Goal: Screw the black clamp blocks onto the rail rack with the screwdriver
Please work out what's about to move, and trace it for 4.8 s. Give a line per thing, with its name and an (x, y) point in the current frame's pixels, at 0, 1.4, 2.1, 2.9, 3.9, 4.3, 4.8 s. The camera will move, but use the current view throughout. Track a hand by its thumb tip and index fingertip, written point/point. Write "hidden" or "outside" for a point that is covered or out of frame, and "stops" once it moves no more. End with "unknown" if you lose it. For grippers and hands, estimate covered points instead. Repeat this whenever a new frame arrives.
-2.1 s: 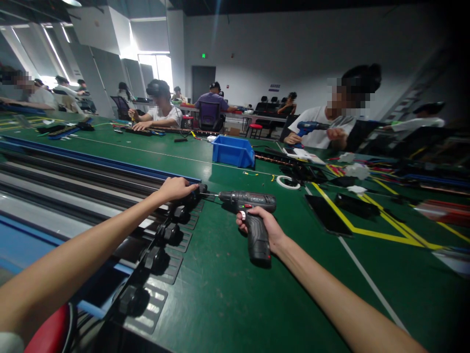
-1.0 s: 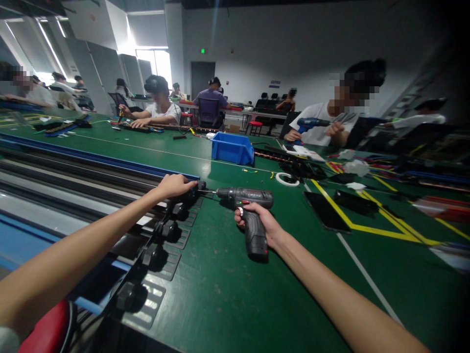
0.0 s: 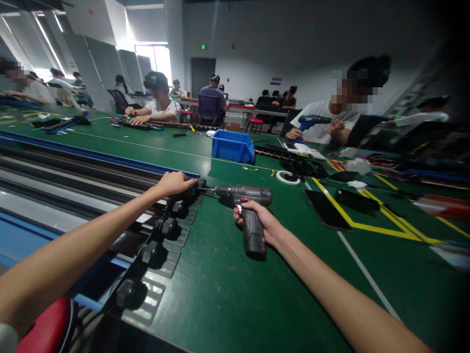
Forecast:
black cordless screwdriver: (250, 209) (256, 208) (262, 207) (273, 198) (261, 204) stops
left hand: (198, 180)/(183, 190) (193, 178)/(205, 182) (181, 173)/(197, 169) (165, 176)/(164, 179) (167, 175)/(159, 179) stops
right hand: (241, 205)/(239, 206) (255, 200)/(251, 200) (263, 196)/(253, 196) (233, 191)/(236, 186) (197, 197)/(196, 182) (194, 199)/(190, 183) (194, 200)/(190, 183)

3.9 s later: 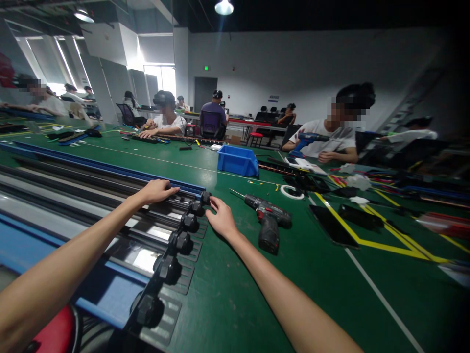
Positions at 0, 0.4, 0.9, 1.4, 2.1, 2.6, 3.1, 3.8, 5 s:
right hand: (208, 211)/(207, 197) (205, 214)/(202, 197) (205, 215)/(201, 198) (206, 215)/(200, 199) (203, 212)/(199, 204) (106, 350)/(109, 304) (104, 352)/(112, 306) (101, 351)/(111, 309) (101, 348)/(114, 310)

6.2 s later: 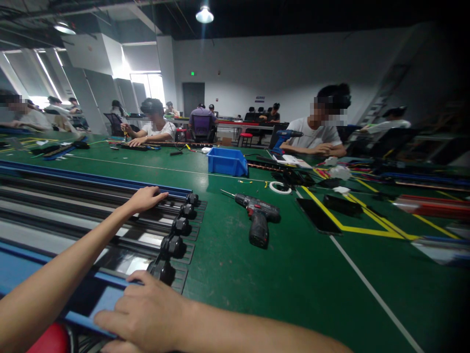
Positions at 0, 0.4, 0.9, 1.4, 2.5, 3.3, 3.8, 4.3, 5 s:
black clamp block with slotted plate: hidden hidden hidden hidden hidden (217, 221) (215, 221) (214, 220) (261, 185)
right hand: outside/(105, 322) outside/(105, 325) outside/(107, 323) outside/(108, 325) (201, 223)/(204, 220) (218, 224)/(221, 214) (217, 223)/(221, 219) (215, 223)/(220, 220) (259, 180)/(268, 175)

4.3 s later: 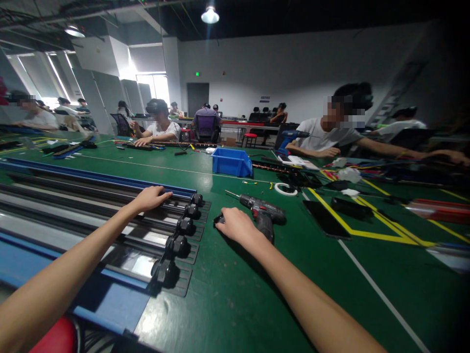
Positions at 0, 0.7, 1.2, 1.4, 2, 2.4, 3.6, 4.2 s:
black clamp block with slotted plate: (219, 221) (267, 186) (265, 190) (266, 191) (270, 194) (269, 193) (230, 213) hidden
right hand: (220, 223)/(224, 221) (265, 181)/(274, 176) (262, 190)/(266, 182) (263, 193)/(265, 183) (267, 201)/(271, 187) (267, 200)/(270, 187) (229, 219)/(229, 213) (203, 211)/(203, 203)

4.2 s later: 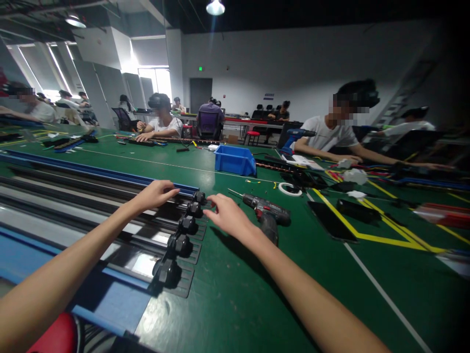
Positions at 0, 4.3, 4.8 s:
long blue rail: (29, 260) (108, 148) (151, 165)
right hand: (206, 210)/(207, 201) (205, 192)/(206, 189) (219, 191)/(219, 188)

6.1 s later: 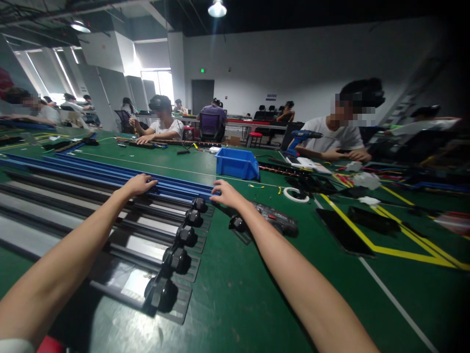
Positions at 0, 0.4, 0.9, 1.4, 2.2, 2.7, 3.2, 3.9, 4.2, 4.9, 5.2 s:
left hand: (158, 182)/(153, 183) (158, 182)/(151, 183) (155, 180)/(149, 180) (166, 188)/(162, 186) stops
right hand: (211, 199)/(213, 196) (213, 196)/(217, 202) (208, 195)/(212, 200) (201, 208)/(200, 206) (212, 196)/(211, 198) (209, 199)/(211, 204) (206, 198)/(208, 203) (206, 198)/(207, 202) (207, 198)/(206, 202) (147, 260)/(146, 228) (125, 315)/(126, 282)

